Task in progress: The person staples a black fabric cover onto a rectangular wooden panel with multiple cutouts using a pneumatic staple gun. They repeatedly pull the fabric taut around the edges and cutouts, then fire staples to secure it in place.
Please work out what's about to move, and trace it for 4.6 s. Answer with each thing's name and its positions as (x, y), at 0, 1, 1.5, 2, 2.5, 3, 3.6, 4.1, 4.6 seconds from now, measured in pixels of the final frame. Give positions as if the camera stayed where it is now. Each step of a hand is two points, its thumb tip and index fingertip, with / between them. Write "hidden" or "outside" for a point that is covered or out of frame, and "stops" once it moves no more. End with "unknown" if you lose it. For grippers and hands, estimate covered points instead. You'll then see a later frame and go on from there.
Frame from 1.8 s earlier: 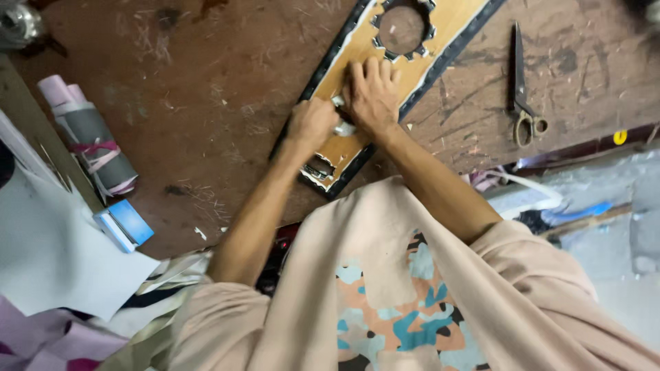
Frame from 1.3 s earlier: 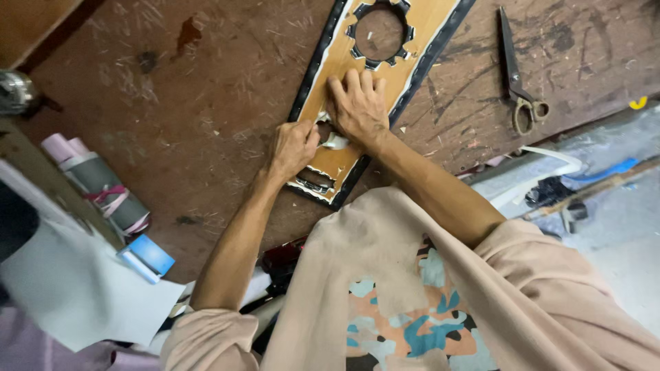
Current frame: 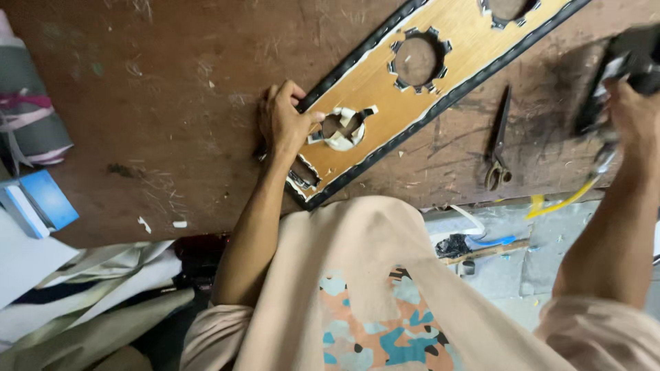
wooden panel with cutouts and black fabric cover: (397, 82) (373, 96) (373, 97) (374, 97) (375, 92) (388, 80) stops
pneumatic staple gun: hidden (325, 148) (325, 145) (326, 151) (333, 147) (344, 90) (384, 80) (369, 70) (230, 130)
blue staple box: (36, 204) (36, 204) (36, 204) (36, 204) (36, 204) (36, 204) (36, 204) (36, 204) (31, 186)
left hand: (321, 117)/(300, 100) (302, 118)/(298, 104) (302, 118)/(302, 103) (300, 115)/(300, 102) (306, 112)/(302, 96) (338, 137)/(335, 129) (357, 100)/(334, 89) (309, 138)/(305, 138) (75, 181)/(48, 179)

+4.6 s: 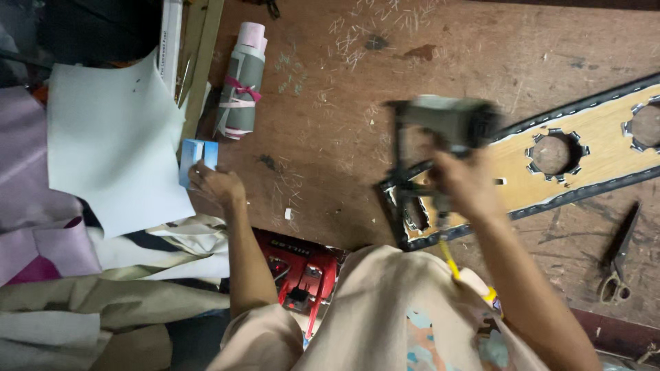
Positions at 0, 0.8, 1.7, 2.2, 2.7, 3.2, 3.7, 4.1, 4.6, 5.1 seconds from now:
pneumatic staple gun: (441, 134) (321, 150) (473, 119) (659, 160) outside outside (615, 145) outside outside outside
strip of staples: hidden hidden (260, 150) (602, 110) hidden hidden hidden hidden hidden hidden
left hand: (218, 169)/(204, 163) (210, 168)/(205, 165) (241, 139)/(229, 131) (601, 113)/(612, 75) (642, 138)/(652, 99) (598, 158)/(598, 122) (554, 163)/(555, 136) (489, 158)/(476, 131) (493, 185)/(504, 151) (489, 181)/(499, 147)
right hand: (428, 148)/(432, 138) (305, 165)/(314, 163) (468, 127)/(455, 124) outside/(612, 147) outside outside (624, 152)/(592, 147) outside outside outside

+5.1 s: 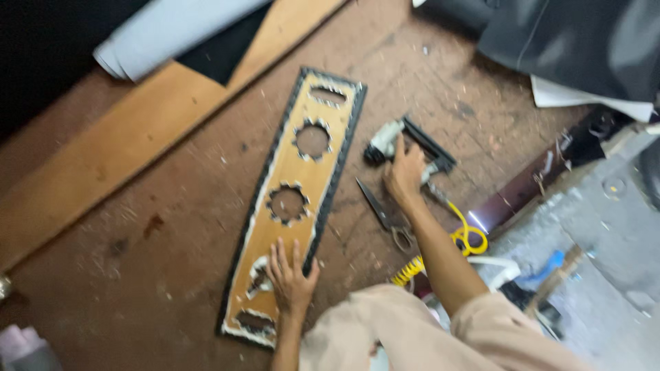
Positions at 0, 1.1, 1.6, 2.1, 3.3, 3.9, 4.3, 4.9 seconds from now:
pneumatic staple gun: (402, 149) (394, 139) (391, 137) (388, 137) (393, 146) (395, 147) (398, 143) (399, 140)
left hand: (315, 259)/(295, 240) (307, 257)/(288, 238) (307, 257)/(287, 238) (305, 256)/(285, 237) (266, 263)/(252, 260) (261, 257)/(258, 258) (263, 260)/(260, 263) (256, 268)/(254, 271)
right hand: (388, 162)/(402, 133) (372, 158)/(385, 126) (368, 160)/(385, 126) (366, 157)/(382, 125) (385, 161)/(398, 131) stops

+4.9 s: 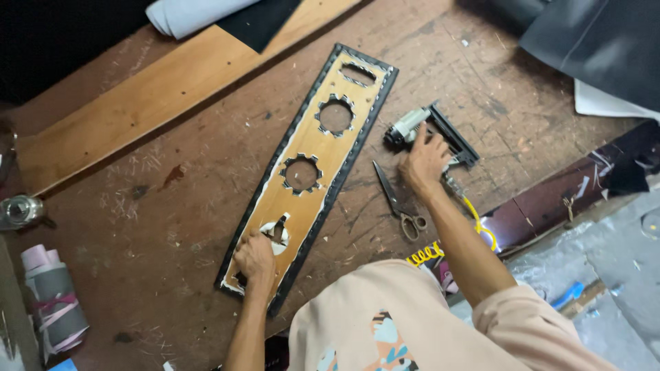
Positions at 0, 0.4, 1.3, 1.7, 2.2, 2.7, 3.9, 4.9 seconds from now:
wooden panel with cutouts and black fabric cover: (291, 198) (286, 204) (292, 209) (284, 207) (278, 206) (282, 209) (284, 229) (284, 235)
pneumatic staple gun: (425, 136) (417, 156) (417, 156) (417, 156) (417, 156) (395, 162) (261, 264) (260, 277)
left hand: (256, 237)/(253, 239) (263, 237)/(263, 244) (268, 244)/(262, 248) (264, 246)/(261, 249) (263, 245)/(238, 236) (270, 241)/(252, 237) (275, 246)/(261, 246) (279, 246)/(262, 246)
right hand: (406, 156)/(427, 124) (334, 187)/(327, 170) (269, 221)/(255, 204) (268, 224)/(255, 208) (268, 228)/(256, 208) (387, 157)/(396, 146) (302, 256)/(302, 244) (295, 260)/(296, 249)

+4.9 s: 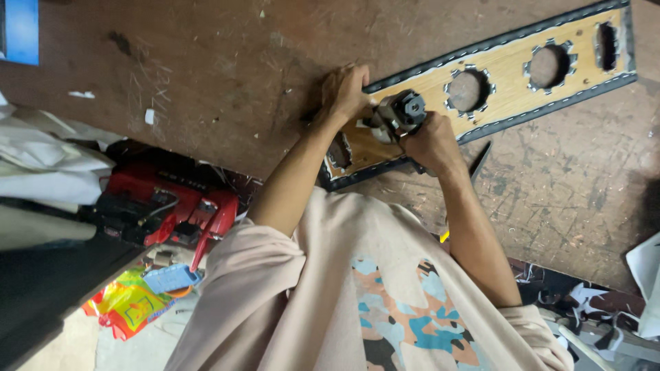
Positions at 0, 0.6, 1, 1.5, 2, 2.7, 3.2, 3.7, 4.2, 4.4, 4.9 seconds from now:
wooden panel with cutouts and black fabric cover: (441, 101) (447, 97) (440, 102) (451, 99) (459, 98) (450, 97) (460, 92) stops
pneumatic staple gun: (402, 118) (408, 115) (397, 125) (419, 126) (560, 145) (557, 153) stops
left hand: (375, 101)/(362, 84) (378, 96)/(364, 82) (374, 98)/(362, 84) (377, 96)/(366, 81) (389, 112)/(399, 93) (398, 108)/(408, 96) (405, 102)/(410, 94) stops
right hand: (400, 132)/(408, 124) (407, 129)/(412, 120) (397, 139)/(405, 127) (424, 146)/(423, 129) (547, 150)/(563, 153) (487, 130)/(505, 114) (430, 96)/(437, 89) (430, 98)/(437, 94) (430, 94)/(437, 91) stops

